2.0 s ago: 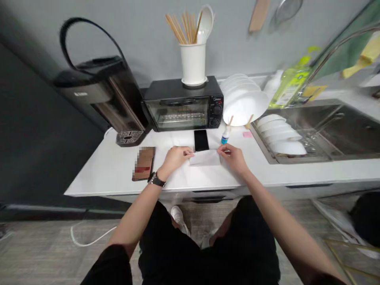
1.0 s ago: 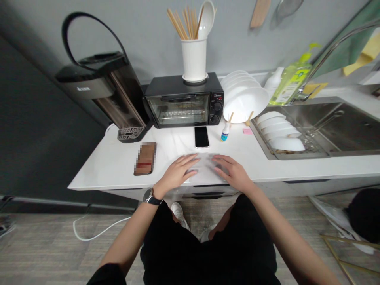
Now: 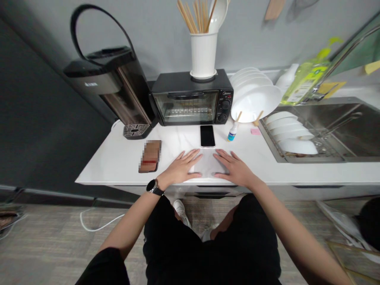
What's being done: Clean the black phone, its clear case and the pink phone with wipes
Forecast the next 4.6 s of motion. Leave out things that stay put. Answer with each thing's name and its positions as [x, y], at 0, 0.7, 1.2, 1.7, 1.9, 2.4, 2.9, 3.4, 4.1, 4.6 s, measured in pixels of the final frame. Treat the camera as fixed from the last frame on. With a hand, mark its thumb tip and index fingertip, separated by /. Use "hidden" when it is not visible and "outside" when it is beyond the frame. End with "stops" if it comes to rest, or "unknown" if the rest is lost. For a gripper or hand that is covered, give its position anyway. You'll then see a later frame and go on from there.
small white and blue spray bottle: [233, 132] [233, 132] [233, 132] [233, 132] [233, 131] [221, 192] [220, 224] [245, 177] [238, 170] [242, 178]
left hand: [201, 177]/[204, 156] [200, 177]/[203, 154] [200, 179]/[202, 155] [196, 175]/[201, 157] [197, 178]/[202, 163] [213, 183]/[214, 171] [217, 226]/[201, 224] [196, 163]/[195, 165] [192, 158]/[191, 160] [197, 164]/[195, 165]
right hand: [215, 175]/[213, 155] [219, 177]/[218, 151] [219, 177]/[217, 151] [232, 152]/[235, 143] [227, 136]/[234, 125] [216, 196]/[214, 190] [215, 229]/[217, 224] [244, 172]/[239, 171] [240, 156]/[227, 151] [239, 163]/[228, 156]

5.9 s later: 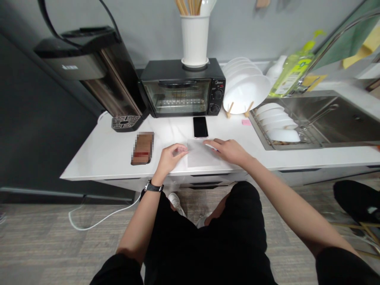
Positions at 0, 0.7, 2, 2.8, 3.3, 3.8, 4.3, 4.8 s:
small white and blue spray bottle: [213, 146] [211, 228] [233, 115] stops
left hand: [188, 152]/[187, 151] [216, 232]/[204, 231] [200, 176]/[202, 161] [196, 166]/[198, 149] [196, 167]/[196, 146] [210, 130]/[193, 124] [198, 139]/[196, 129] [205, 136]/[207, 120]
right hand: [215, 150]/[205, 142] [210, 235]/[200, 222] [226, 119]/[229, 116] [217, 160]/[213, 148] [214, 166]/[212, 147] [212, 132]/[206, 131] [218, 131]/[214, 130] [213, 117]/[212, 124]

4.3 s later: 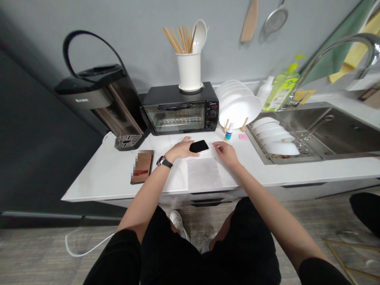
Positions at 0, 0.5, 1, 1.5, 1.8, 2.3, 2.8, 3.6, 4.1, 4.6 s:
black phone: [198, 146] [203, 143] [203, 143] [202, 144] [202, 144] [203, 144] [203, 144] [197, 140] stops
left hand: [196, 155]/[195, 145] [203, 152]/[205, 137] [204, 150]/[205, 136] [203, 151]/[204, 136] [202, 152]/[204, 136] [203, 151]/[206, 136] [203, 151]/[205, 133] [198, 147]/[199, 131] stops
right hand: [216, 147]/[212, 145] [209, 134]/[210, 140] [211, 132]/[210, 139] unknown

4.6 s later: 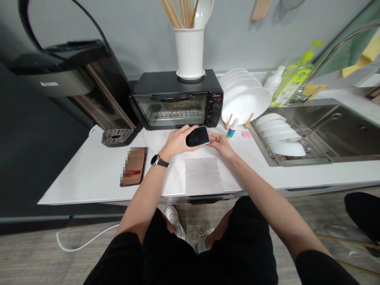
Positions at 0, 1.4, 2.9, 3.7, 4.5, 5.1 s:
light grey cleaning wipe: [203, 175] [203, 175] [203, 175] [203, 175] [205, 173] [211, 166]
black phone: [197, 137] [181, 125] [200, 142] [196, 142] stops
clear phone case: [199, 141] [196, 138] [213, 150] [195, 154] [185, 164] [202, 170]
left hand: [198, 147]/[199, 126] [188, 127]/[182, 110] [203, 150]/[206, 138] [187, 148]/[192, 139] [178, 159]/[183, 150] [193, 160]/[202, 152]
right hand: [206, 144]/[202, 135] [209, 134]/[207, 133] [215, 134]/[211, 132] [209, 144]/[208, 136] [215, 170]/[213, 171] [207, 157]/[205, 152]

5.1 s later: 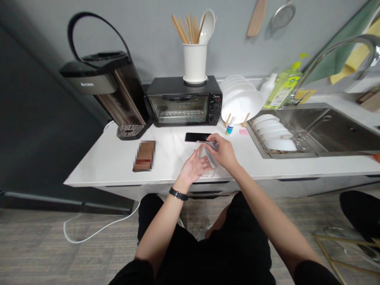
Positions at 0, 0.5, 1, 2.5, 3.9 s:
light grey cleaning wipe: [211, 155] [200, 151] [200, 150] [201, 165] [203, 146]
right hand: [207, 145]/[206, 141] [200, 150]/[194, 147] [196, 149]/[191, 148] [195, 161]/[192, 159] [198, 142]/[194, 142]

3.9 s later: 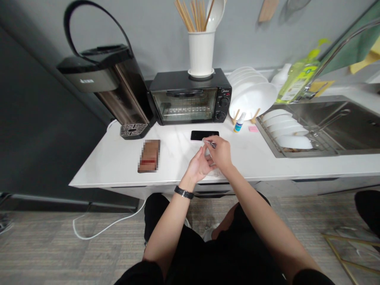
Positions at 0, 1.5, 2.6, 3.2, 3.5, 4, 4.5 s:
light grey cleaning wipe: [211, 145] [213, 163] [209, 145] [210, 172] [215, 168] [213, 144] [208, 152]
left hand: [203, 147]/[210, 142] [199, 145]/[203, 138] [203, 148]/[211, 144] [200, 145]/[204, 139] [200, 145]/[204, 138] [203, 146]/[209, 141] [202, 148]/[208, 141]
right hand: [206, 141]/[202, 141] [217, 164]/[211, 161] [208, 144]/[204, 140] [207, 169]/[204, 168] [217, 168]/[211, 166] [211, 143]/[208, 140] [205, 151]/[203, 148]

